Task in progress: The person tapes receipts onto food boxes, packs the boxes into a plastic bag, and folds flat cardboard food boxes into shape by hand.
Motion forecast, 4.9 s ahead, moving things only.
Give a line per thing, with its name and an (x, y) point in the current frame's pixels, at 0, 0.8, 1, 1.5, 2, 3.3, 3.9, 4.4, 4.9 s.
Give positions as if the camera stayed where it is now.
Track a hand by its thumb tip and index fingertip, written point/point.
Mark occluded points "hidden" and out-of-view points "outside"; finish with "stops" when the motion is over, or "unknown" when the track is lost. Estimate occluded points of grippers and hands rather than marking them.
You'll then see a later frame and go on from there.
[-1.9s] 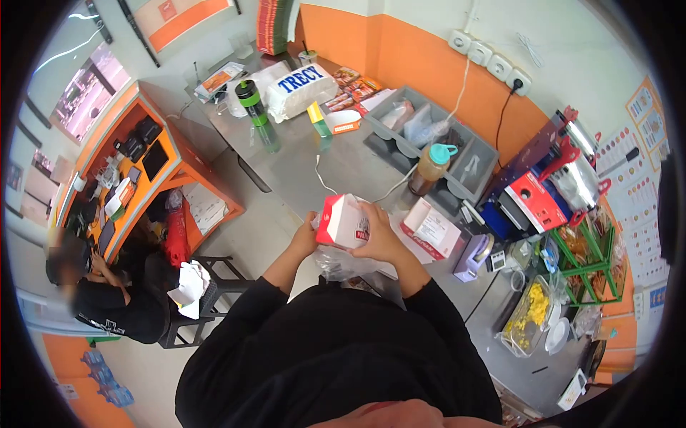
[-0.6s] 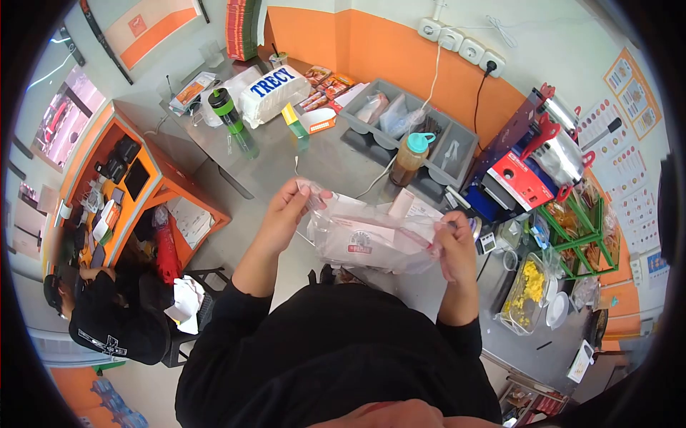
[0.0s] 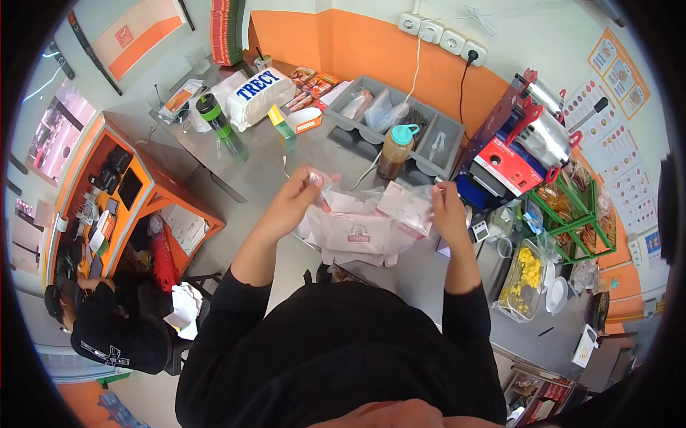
red and white food box: (356, 232) (334, 234) (334, 234) hidden hidden hidden hidden hidden hidden
red and white food box with receipt: (406, 208) (380, 135) (293, 172) (363, 236) (350, 236) (365, 233) (363, 241) (366, 239) (369, 238)
clear plastic bag: (362, 225) (346, 225) (348, 237) (324, 229) (347, 239) (363, 229) (352, 231) (349, 229) (372, 238)
left hand: (320, 181)/(326, 181) (299, 198)/(310, 196) (293, 191)/(301, 174) (293, 208)/(301, 206) (330, 227)/(345, 219) (324, 198)/(340, 198) (356, 237)/(356, 226) (354, 240)/(356, 229) (361, 245)/(379, 227)
right hand: (428, 194)/(437, 187) (410, 170)/(418, 128) (334, 214)/(330, 158) (375, 252)/(368, 220) (362, 254)/(358, 215) (409, 189)/(415, 179) (345, 202)/(348, 196) (347, 248)/(349, 207) (352, 245)/(342, 226)

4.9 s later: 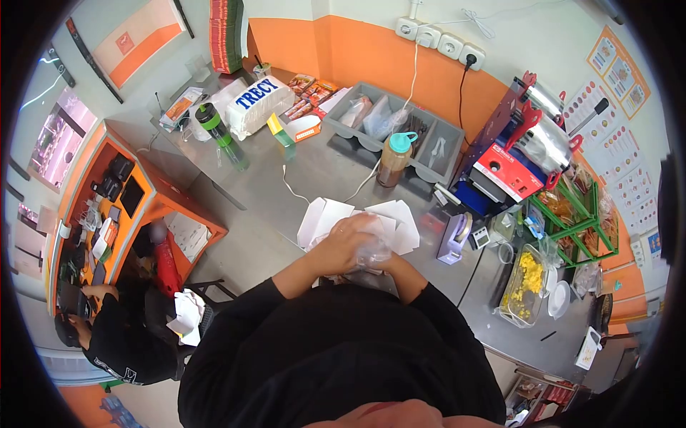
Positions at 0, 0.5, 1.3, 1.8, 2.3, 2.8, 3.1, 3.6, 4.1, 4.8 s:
red and white food box: hidden hidden hidden (416, 245) (385, 230) hidden hidden hidden hidden hidden
red and white food box with receipt: (367, 248) (370, 246) (363, 221) (447, 168) (392, 183) (345, 243) hidden hidden hidden hidden
clear plastic bag: (370, 248) (364, 238) (355, 208) (433, 160) (398, 182) (348, 234) (370, 243) (375, 231) (379, 220) (376, 224)
left hand: (359, 255)/(376, 237) (363, 263)/(370, 223) (359, 195)/(359, 177) (442, 79)/(428, 80) (378, 162)/(386, 152) (333, 225)/(339, 214) (356, 233)/(360, 226) stops
right hand: (350, 255)/(339, 237) (358, 236)/(353, 234) (418, 227)/(428, 208) (442, 196)/(503, 200) (422, 214)/(399, 185) (386, 222)/(380, 223) (431, 159)/(433, 154) (427, 159)/(431, 162) (445, 170)/(446, 162) (436, 166)/(437, 163)

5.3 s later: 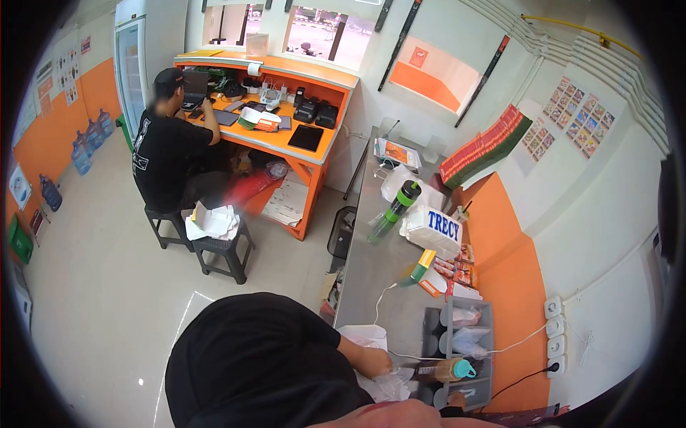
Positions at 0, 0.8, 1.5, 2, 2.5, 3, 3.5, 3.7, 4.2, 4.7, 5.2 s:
clear plastic bag: (390, 384) (385, 388) (384, 387) (378, 387) (369, 387) (375, 386) (379, 374) (377, 371) (380, 373) (371, 376) (373, 375)
right hand: (447, 401)/(448, 403) (452, 413)/(453, 414) (456, 421)/(456, 421) (388, 388)/(392, 380) (377, 381)/(383, 376) (383, 383)/(387, 378) (370, 385)/(375, 381) (363, 378)/(367, 373) (372, 382)/(371, 387) (379, 382)/(384, 381) (383, 381)/(388, 378)

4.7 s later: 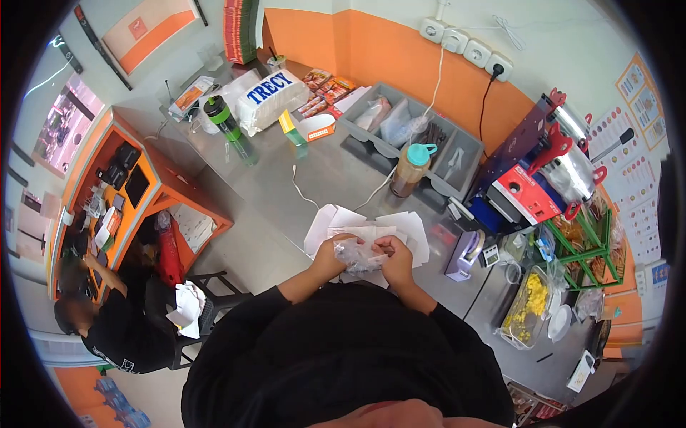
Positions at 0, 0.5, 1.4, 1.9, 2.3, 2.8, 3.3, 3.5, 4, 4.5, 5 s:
red and white food box with receipt: (362, 240) (361, 239) (362, 239) (360, 238) (360, 242) (368, 240) (341, 235) (293, 200) (253, 163) stops
clear plastic bag: (361, 253) (360, 253) (359, 253) (361, 254) (360, 247) (365, 246) (334, 226) (289, 192) (247, 157) stops
left hand: (356, 258)/(361, 244) (359, 257)/(362, 240) (359, 259)/(362, 240) (360, 255)/(364, 244) (355, 251)/(357, 242) (358, 245)/(357, 233) (319, 220)/(317, 209) (270, 179)/(269, 171) (249, 162)/(222, 155) (253, 177)/(225, 166) (323, 234)/(311, 223)
right hand: (374, 247)/(377, 242) (373, 245)/(374, 238) (371, 250)/(372, 238) (372, 246)/(369, 234) (383, 245)/(380, 237) (373, 264)/(372, 261) (422, 273)/(420, 272) (429, 278)/(426, 280) (421, 284)/(418, 286) (418, 292)/(415, 295) (405, 282)/(405, 280)

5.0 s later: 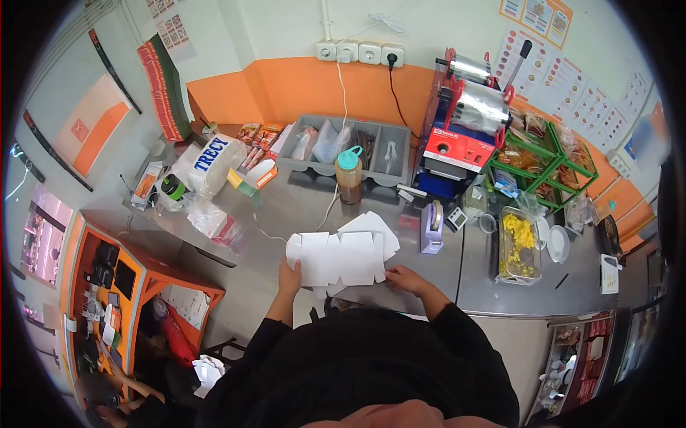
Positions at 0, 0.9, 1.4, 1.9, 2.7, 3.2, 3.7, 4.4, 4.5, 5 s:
flat green, yellow and white cardboard box: (337, 258) (341, 255) (344, 254) (346, 254) (355, 253) (357, 251) (323, 202) (279, 264) (266, 275) (243, 318)
stack of flat white cardboard boxes: (367, 238) (363, 241) (350, 252) stops
left hand: (298, 260)/(285, 256) (314, 265)/(307, 258) (310, 274)/(296, 255) (333, 286)/(334, 276) (331, 287)/(334, 271) (327, 270)/(323, 266) (301, 241)/(303, 236) (292, 281)/(294, 271) (283, 286)/(283, 278) (272, 310)/(269, 301)
right hand: (385, 273)/(386, 272) (379, 264)/(381, 257) (387, 258)/(395, 249) (389, 270)/(398, 254) (384, 276)/(390, 262) (384, 276)/(390, 257) (387, 278)/(391, 260) (342, 294)/(330, 292) (334, 294)/(322, 295) (301, 306)/(286, 312)

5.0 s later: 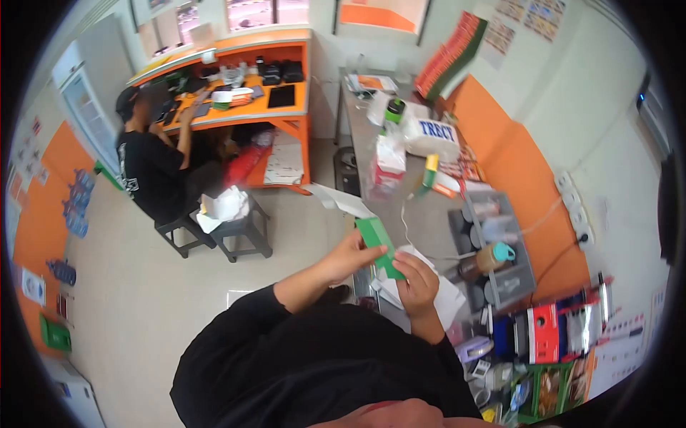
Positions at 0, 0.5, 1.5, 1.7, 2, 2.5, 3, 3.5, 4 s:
flat green, yellow and white cardboard box: (364, 225) (388, 232) (363, 260) (394, 258) (419, 236) (350, 254) (364, 227) (387, 226) (409, 218)
left hand: (384, 248)/(387, 243) (405, 271)/(405, 258) (380, 297)/(375, 288) (381, 288)/(377, 283) (392, 279)/(387, 275) (392, 271)/(396, 266) (388, 274)/(394, 272) (397, 272)/(397, 274) (398, 272)/(398, 273)
right hand: (402, 272)/(398, 262) (415, 288)/(417, 280) (393, 280)/(387, 277) (400, 277)/(400, 277) (404, 275)/(405, 274) (399, 279)/(401, 271) (399, 279)/(407, 270) (408, 276)/(407, 276) (408, 275)/(408, 283)

